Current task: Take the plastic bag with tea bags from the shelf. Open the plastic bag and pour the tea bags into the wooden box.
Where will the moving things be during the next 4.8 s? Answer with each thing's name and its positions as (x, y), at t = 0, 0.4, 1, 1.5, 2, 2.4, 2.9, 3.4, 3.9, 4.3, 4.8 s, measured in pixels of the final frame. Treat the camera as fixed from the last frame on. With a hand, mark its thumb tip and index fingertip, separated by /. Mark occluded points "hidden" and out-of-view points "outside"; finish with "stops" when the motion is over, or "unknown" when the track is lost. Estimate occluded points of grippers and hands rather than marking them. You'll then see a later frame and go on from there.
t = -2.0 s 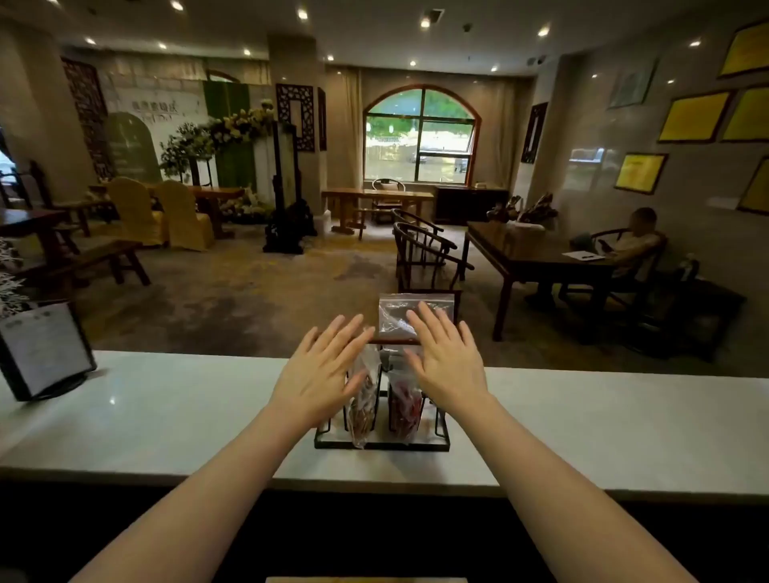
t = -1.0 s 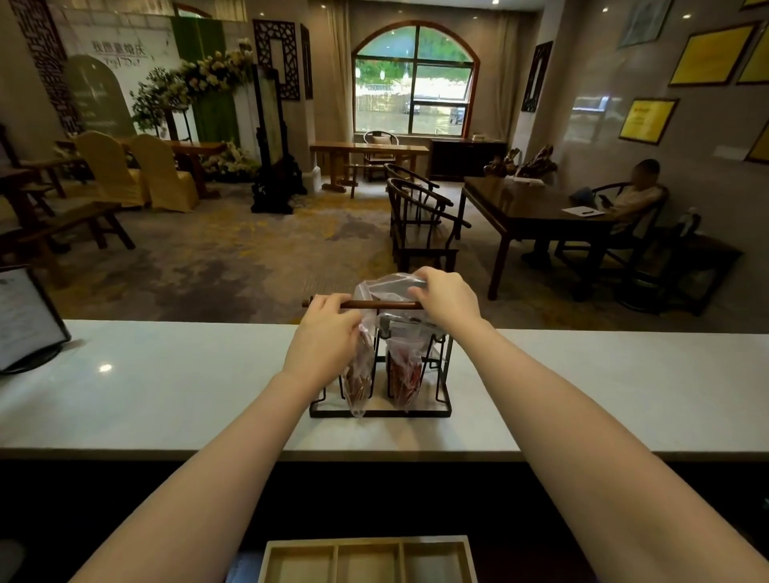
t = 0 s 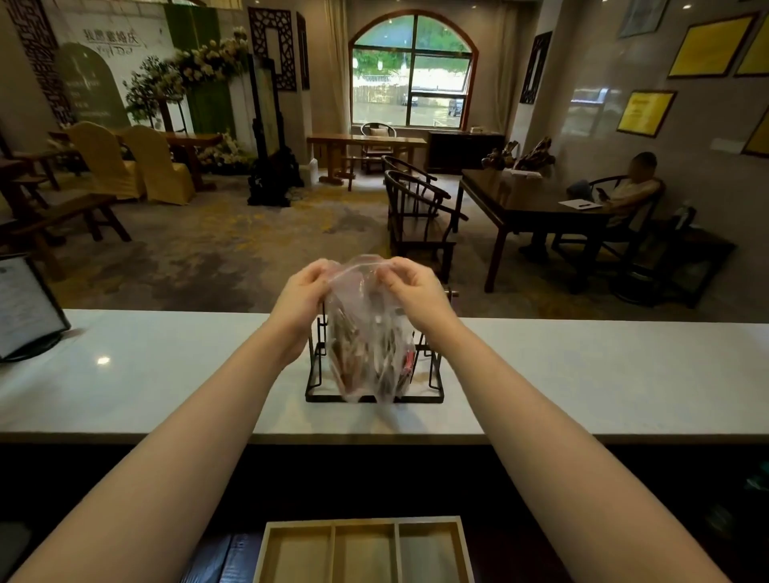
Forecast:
clear plastic bag of white tea bags: (384, 331) (387, 347) (337, 422) (339, 409) (336, 404) (317, 436) outside outside outside outside outside
clear plastic bag of brown tea bags: (350, 339) (345, 366) (283, 444) (295, 440) (291, 436) (284, 449) outside hidden hidden hidden outside
clear plastic bag of red tea bags: (408, 364) (403, 362) (398, 360) (396, 361) (390, 324) (380, 412) (371, 577) outside outside outside outside
left hand: (340, 273)/(352, 281) (337, 250)/(351, 265) (333, 356)/(341, 367) (315, 355)/(323, 339) (309, 350)/(325, 339) (336, 349)/(335, 330) (334, 502)/(333, 487) outside outside outside outside
right hand: (379, 268)/(370, 273) (369, 271)/(367, 285) (397, 335)/(400, 316) (409, 334)/(399, 331) (400, 278)/(391, 283) (406, 297)/(396, 305) (364, 486)/(370, 424) outside outside outside outside

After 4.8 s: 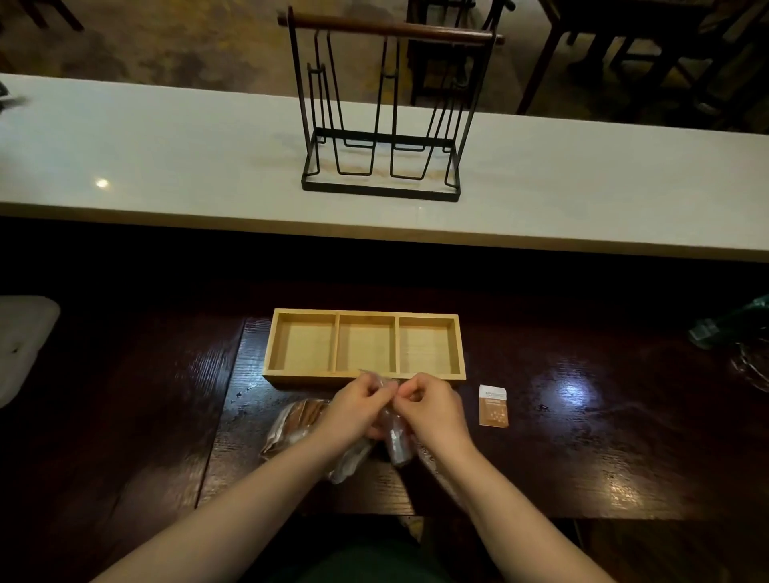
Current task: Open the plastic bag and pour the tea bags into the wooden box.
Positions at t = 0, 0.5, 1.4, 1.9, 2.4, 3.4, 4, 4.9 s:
clear plastic bag of red tea bags: (398, 433) (391, 438) (403, 422) (402, 424) (402, 426) (401, 404) (416, 403) (353, 314)
left hand: (398, 383)/(394, 395) (383, 381)/(382, 392) (402, 381)/(396, 397) (386, 378)/(393, 395) (389, 393)/(390, 404) (390, 383)/(391, 378) (380, 419)/(390, 409) (296, 271)/(294, 298)
right hand: (392, 395)/(395, 397) (394, 406)/(376, 386) (393, 392)/(383, 395) (396, 396)/(392, 385) (395, 395)/(391, 394) (383, 415)/(386, 364) (426, 344)/(416, 342) (436, 290)/(431, 280)

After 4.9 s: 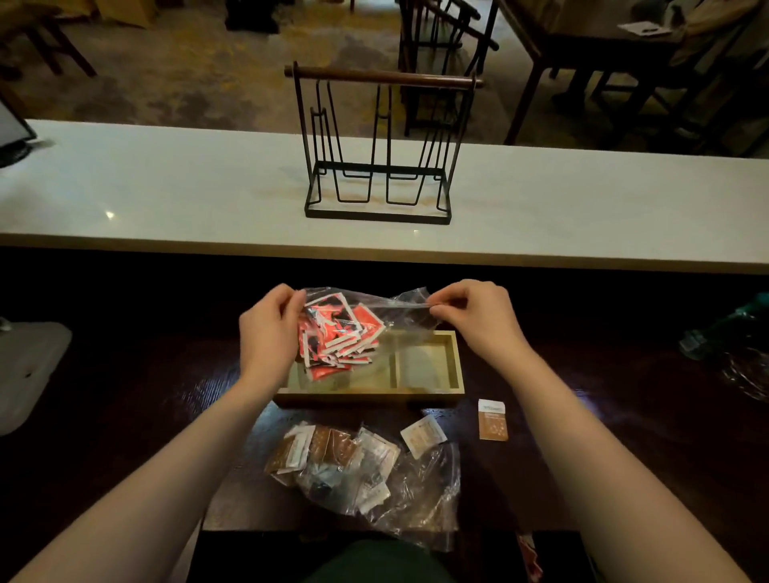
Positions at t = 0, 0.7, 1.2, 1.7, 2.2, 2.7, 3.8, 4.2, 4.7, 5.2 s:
clear plastic bag of white tea bags: (396, 481) (396, 481) (396, 481) (396, 481) (396, 481) (396, 481) (396, 481) (396, 481) (395, 474) (373, 470)
clear plastic bag of red tea bags: (354, 329) (377, 323) (392, 316) (401, 309) (408, 301) (414, 294) (532, 348) (537, 364) (537, 372) (537, 372)
left hand: (300, 291)/(299, 317) (320, 276)/(313, 290) (359, 254)/(351, 264) (375, 232)/(369, 240) (383, 227)/(377, 232) (401, 225)/(394, 229) (371, 514)/(370, 482) (358, 492)/(367, 466) (368, 476)/(373, 430) (380, 430)/(378, 448)
right hand: (431, 305)/(426, 297) (437, 329)/(433, 327) (447, 331)/(443, 330) (450, 326)/(446, 323) (454, 323)/(453, 320) (460, 324)/(458, 321) (561, 375)/(564, 374) (534, 395)/(552, 396) (423, 467)/(421, 474) (365, 448)/(373, 457)

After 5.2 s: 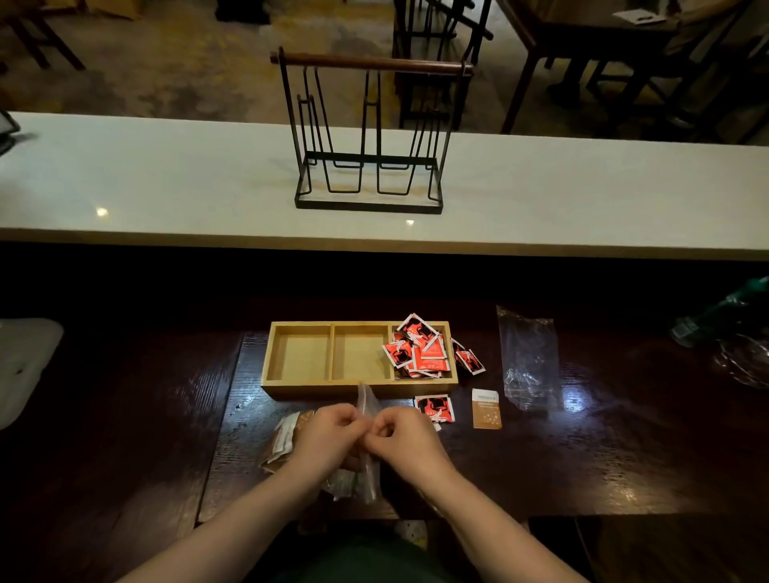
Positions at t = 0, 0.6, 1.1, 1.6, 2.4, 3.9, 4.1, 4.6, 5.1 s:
clear plastic bag of white tea bags: (364, 457) (353, 459) (362, 450) (380, 423) (381, 412) (364, 386) (359, 381) (333, 349) (288, 316)
left hand: (373, 419)/(371, 436) (352, 431)/(344, 444) (373, 402)/(371, 414) (380, 384)/(371, 396) (383, 371)/(375, 386) (341, 328)/(337, 349) (340, 337)/(336, 354) (303, 347)/(332, 359) (230, 290)/(236, 310)
right hand: (358, 437)/(366, 446) (348, 444)/(355, 444) (357, 422)/(362, 407) (376, 395)/(368, 386) (383, 372)/(373, 358) (357, 355)/(356, 329) (341, 356)/(344, 310) (337, 288)/(335, 289) (353, 284)/(348, 273)

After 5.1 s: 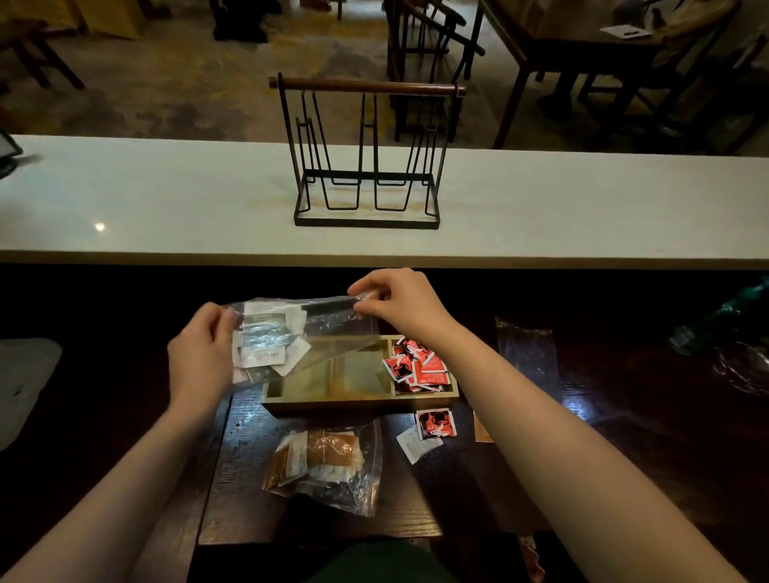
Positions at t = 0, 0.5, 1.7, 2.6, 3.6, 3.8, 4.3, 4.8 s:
clear plastic bag of white tea bags: (288, 337) (304, 336) (339, 318) (530, 368) (515, 379) stops
clear plastic bag of brown tea bags: (326, 464) (326, 464) (326, 464) (304, 460) (306, 476) (304, 481) (313, 476) (316, 471)
left hand: (231, 309)/(237, 329) (252, 286)/(251, 296) (270, 284)/(272, 291) (356, 458)/(362, 414) (323, 438)/(319, 444) (328, 437)/(321, 444) (328, 432)/(321, 441) (312, 432)/(307, 442)
right hand: (353, 302)/(348, 290) (359, 330)/(359, 327) (414, 313)/(410, 312) (554, 402)/(555, 377) (307, 449)/(310, 416) (313, 443)/(310, 415) (325, 432)/(322, 429) (345, 420)/(333, 414)

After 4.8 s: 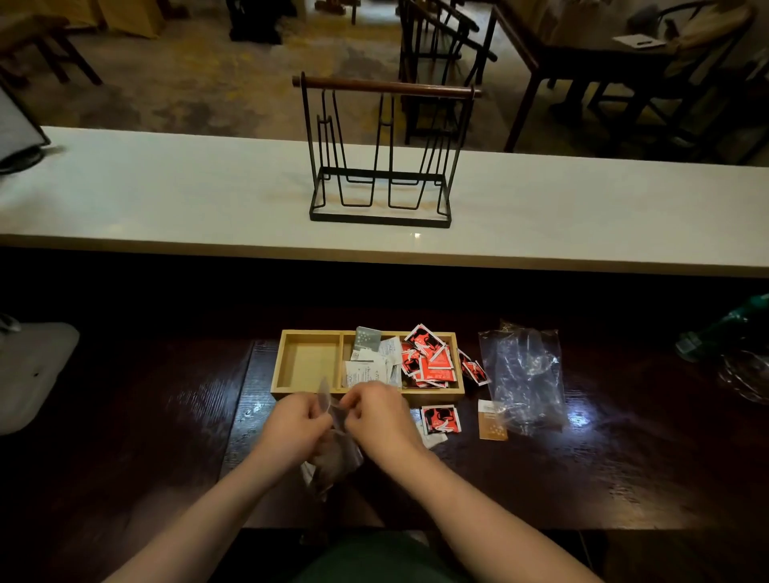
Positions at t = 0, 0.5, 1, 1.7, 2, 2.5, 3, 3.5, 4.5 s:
clear plastic bag of brown tea bags: (330, 450) (321, 441) (328, 413) (296, 357) (273, 344) (268, 343) (276, 339) (285, 333) (291, 332)
left hand: (322, 419)/(318, 428) (319, 399)/(302, 414) (291, 401)/(304, 412) (249, 347)/(252, 357) (216, 317)/(217, 328) (228, 306)/(225, 316) (238, 299)/(234, 309) (248, 293)/(241, 302) (270, 297)/(263, 303)
right hand: (354, 409)/(342, 403) (326, 417)/(318, 383) (318, 373)/(323, 373) (351, 324)/(354, 325) (337, 340)/(331, 337) (333, 346)/(324, 343) (332, 349)/(327, 343) (342, 351)/(334, 343) (344, 353)/(337, 344)

